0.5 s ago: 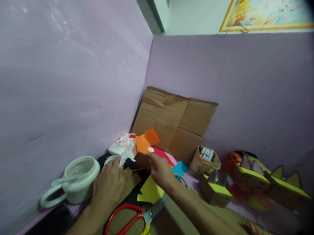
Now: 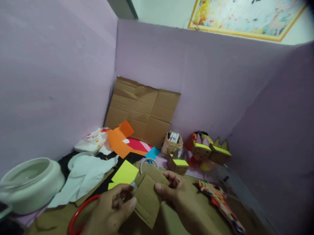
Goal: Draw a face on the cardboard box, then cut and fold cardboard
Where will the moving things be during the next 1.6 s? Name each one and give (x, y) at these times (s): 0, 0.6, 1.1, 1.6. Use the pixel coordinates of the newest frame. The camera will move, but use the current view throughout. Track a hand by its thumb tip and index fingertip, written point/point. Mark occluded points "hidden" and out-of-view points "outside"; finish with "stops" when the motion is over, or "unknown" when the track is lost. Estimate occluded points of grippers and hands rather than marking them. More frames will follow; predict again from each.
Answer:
small cardboard piece: (153, 178) (180, 217) (176, 227) (170, 234)
small cardboard piece: (146, 204) outside outside outside
left hand: (138, 197)/(136, 192) outside/(151, 233) unknown
right hand: (152, 189)/(153, 178) (186, 209)/(177, 204) outside/(165, 221) outside

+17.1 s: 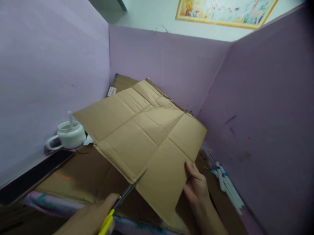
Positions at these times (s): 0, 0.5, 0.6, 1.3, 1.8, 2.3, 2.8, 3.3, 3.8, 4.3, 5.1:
large creased cardboard sheet: (145, 140) (151, 110) (156, 108) (168, 105) (168, 102) (168, 103) (153, 109) (152, 106) (150, 104) (161, 115) (158, 107)
red and yellow scissors: hidden (134, 159) (137, 156) (142, 152) (141, 150) (141, 151) (138, 154) (137, 154) (137, 154) (137, 158) (136, 161)
right hand: (185, 161)/(185, 156) (177, 132)/(178, 126) (180, 133)/(182, 127) (188, 132)/(192, 126) (187, 133)/(190, 127) (186, 133)/(190, 128) (181, 136)/(183, 125) (178, 138)/(180, 127) (178, 138)/(179, 127) (192, 137)/(191, 133) (191, 139)/(190, 131)

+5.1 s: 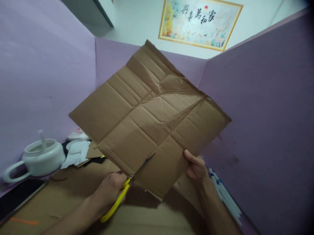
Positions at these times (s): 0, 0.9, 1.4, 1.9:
large creased cardboard sheet: (150, 119) (147, 111) (145, 120) (144, 116)
red and yellow scissors: (129, 181) (131, 180) (130, 186) (128, 187)
left hand: (125, 183)/(125, 186) (130, 183)/(127, 193) (123, 193)/(125, 196) (121, 186)/(123, 193)

